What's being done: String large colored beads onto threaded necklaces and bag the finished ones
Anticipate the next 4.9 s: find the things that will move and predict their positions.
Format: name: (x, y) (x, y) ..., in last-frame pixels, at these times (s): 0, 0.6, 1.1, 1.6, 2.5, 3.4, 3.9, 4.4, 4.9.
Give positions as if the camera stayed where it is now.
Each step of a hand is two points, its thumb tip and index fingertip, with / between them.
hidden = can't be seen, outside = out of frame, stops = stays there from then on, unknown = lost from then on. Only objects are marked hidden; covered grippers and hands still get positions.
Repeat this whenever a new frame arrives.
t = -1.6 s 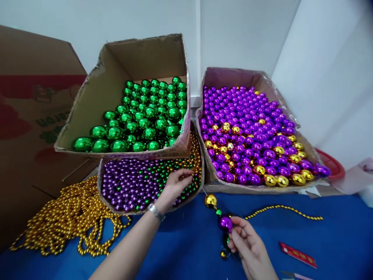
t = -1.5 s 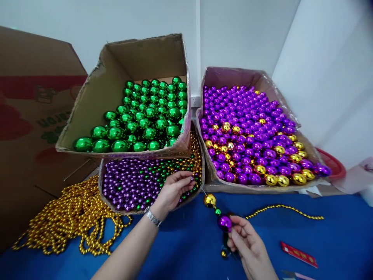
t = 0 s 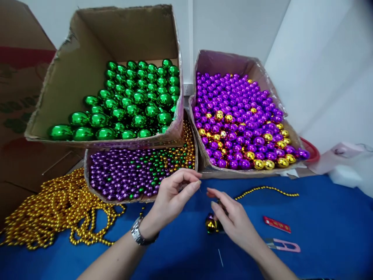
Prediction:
partly strung bead necklace: (214, 218) (225, 215) (214, 191) (206, 193) (207, 189) stops
long beading needle: (204, 191) (212, 166) hidden hidden (328, 172) (243, 186) (203, 193) (198, 197) (202, 203)
large green bead: hidden hidden hidden hidden hidden (154, 92) (168, 174) (169, 180) (184, 193)
left hand: (198, 183)/(199, 185) (229, 214)/(233, 205) (213, 214)/(220, 211) (194, 216)/(197, 211) (219, 135)/(222, 125) (164, 99)/(159, 83) (167, 177)/(169, 157) (174, 188)/(171, 164) (184, 198)/(184, 175)
right hand: (215, 205)/(208, 194) (220, 182)/(212, 186) outside outside (312, 203)/(299, 195) unknown

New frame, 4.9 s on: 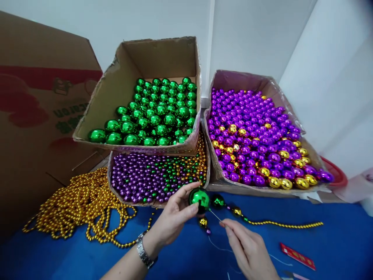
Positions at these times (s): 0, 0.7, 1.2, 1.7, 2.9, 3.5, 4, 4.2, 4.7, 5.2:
long beading needle: (214, 215) (214, 219) (207, 216) (213, 201) (214, 194) (210, 199) (220, 213) (227, 209) (244, 210) (247, 202)
large green bead: (199, 201) (199, 208) (206, 216) (222, 217) (221, 209) (219, 213) (221, 224) (227, 222) (235, 236) (235, 236)
small gold bead: hidden hidden hidden hidden (202, 174) (202, 185) (217, 214) (220, 220) (228, 236) (238, 256)
left hand: (199, 206)/(199, 184) (201, 221)/(199, 194) (210, 233)/(208, 200) (195, 177)/(198, 175) (202, 172)/(205, 172) (202, 184)/(205, 182) (218, 206)/(218, 208) (226, 205)/(226, 207) (252, 194)/(250, 195) (273, 183)/(267, 177)
right hand: (230, 233)/(220, 225) (228, 236)/(220, 229) (223, 233)/(215, 232) (232, 232)/(231, 244) (232, 226)/(228, 234) (232, 230)/(227, 235) (232, 235)/(228, 239) (239, 229)/(233, 218) (242, 222)/(233, 216) (249, 221)/(237, 219)

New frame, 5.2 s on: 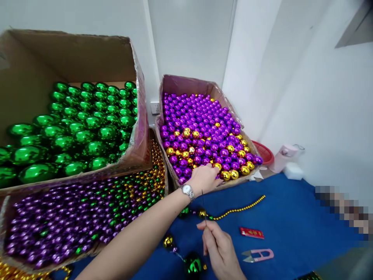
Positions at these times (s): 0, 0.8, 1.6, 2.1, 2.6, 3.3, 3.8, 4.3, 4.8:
long beading needle: (205, 208) (187, 213) (182, 225) (183, 226) (186, 232) (182, 237) (176, 225) (175, 219) (177, 219)
medium purple bead: hidden (164, 202) (157, 211) (159, 214) (166, 224) (167, 231) (188, 233) (187, 230) (189, 228)
left hand: (224, 181)/(220, 177) (163, 198)/(169, 191) (158, 205)/(166, 199) (163, 211)/(169, 201) (170, 229)/(174, 211) (172, 238)/(173, 221) (148, 205)/(155, 201) (156, 209)/(160, 203) (165, 215)/(166, 204)
right hand: (206, 230)/(197, 232) (205, 241)/(196, 234) (205, 247)/(196, 241) (205, 245)/(196, 237) (204, 246)/(195, 241) (199, 249)/(191, 245) (199, 246)/(193, 244) (198, 244)/(192, 242) (200, 242)/(193, 240)

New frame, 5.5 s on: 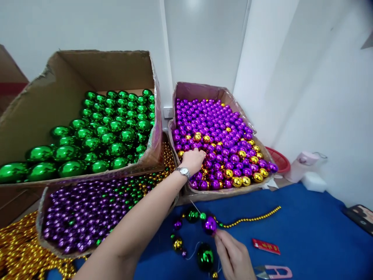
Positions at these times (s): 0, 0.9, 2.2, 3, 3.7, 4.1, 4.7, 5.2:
partly strung bead necklace: (192, 215) (192, 215) (192, 215) (192, 215) (193, 219) (211, 240) (202, 248) (188, 268)
long beading needle: (198, 210) (186, 216) (188, 227) (183, 213) (182, 215) (209, 223) (211, 228) (202, 252)
medium purple bead: (210, 225) (200, 231) (198, 242) (201, 237) (202, 236) (223, 240) (220, 267) hidden
medium gold bead: hidden (171, 203) (183, 223) (187, 218) (186, 219) (211, 230) (214, 251) (214, 251)
small green bead: (203, 216) (192, 222) (192, 231) (194, 227) (194, 226) hidden hidden hidden
small purple bead: hidden hidden hidden (173, 195) (173, 209) hidden hidden hidden
left hand: (204, 159)/(205, 156) (169, 203)/(170, 194) (177, 226)/(174, 202) (171, 194)/(173, 191) (175, 210)/(174, 203) (205, 225)/(204, 222) (209, 224)/(209, 228) (198, 249)/(198, 253)
right hand: (219, 241)/(210, 241) (210, 251)/(203, 247) (203, 244)/(203, 235) (209, 243)/(208, 235) (209, 241)/(209, 234) (229, 243)/(224, 234) (220, 244)/(212, 227) (210, 262)/(199, 254)

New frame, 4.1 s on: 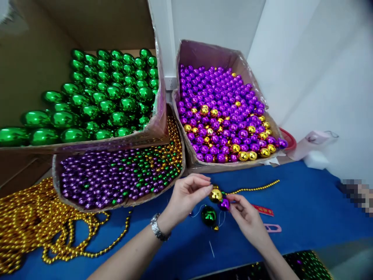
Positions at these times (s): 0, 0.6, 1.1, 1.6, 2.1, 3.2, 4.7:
partly strung bead necklace: (217, 202) (209, 206) (193, 227) (182, 199) (204, 227) (182, 216) (169, 200)
long beading needle: (214, 190) (217, 193) (208, 211) (197, 201) (219, 169) outside hidden
medium purple bead: (224, 204) (166, 219) stops
medium gold bead: (216, 195) (217, 211) (217, 211) (217, 211) (217, 211) (199, 244) hidden
left hand: (212, 190)/(211, 188) (217, 189)/(217, 193) (206, 209)/(206, 212) (191, 197)/(192, 199) (222, 228)/(221, 197) (207, 260)/(196, 241) (198, 216)/(199, 215)
right hand: (230, 206)/(226, 199) (224, 206)/(216, 193) (214, 219)/(204, 214) (203, 212)/(195, 208) (223, 202)/(214, 201) outside outside

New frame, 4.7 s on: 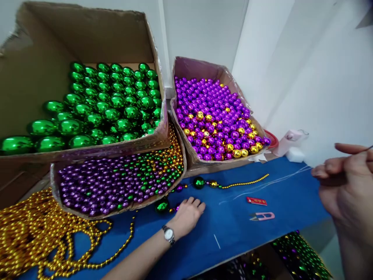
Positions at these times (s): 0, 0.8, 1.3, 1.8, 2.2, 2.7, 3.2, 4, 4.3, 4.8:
long beading needle: hidden outside outside (272, 139) (236, 162) (200, 182) (193, 203) (202, 208) (204, 211) (204, 212)
large green bead: hidden hidden hidden hidden hidden (169, 171) (172, 182) (187, 194) (188, 198) (189, 200)
left hand: (202, 212)/(202, 212) (206, 215)/(201, 210) (200, 224)/(201, 203) (132, 113)/(132, 107) (138, 123)/(136, 112) (176, 182)/(173, 156) (169, 178)/(171, 178) (194, 198)/(187, 183) (194, 199)/(188, 187) (197, 205)/(189, 189)
right hand: (346, 155)/(339, 147) outside (359, 153)/(342, 146) (262, 165)/(255, 159) (236, 176)/(229, 169) (217, 205)/(210, 197) (213, 219)/(205, 213) (214, 220)/(207, 215) (217, 224)/(209, 218) (216, 224)/(208, 218)

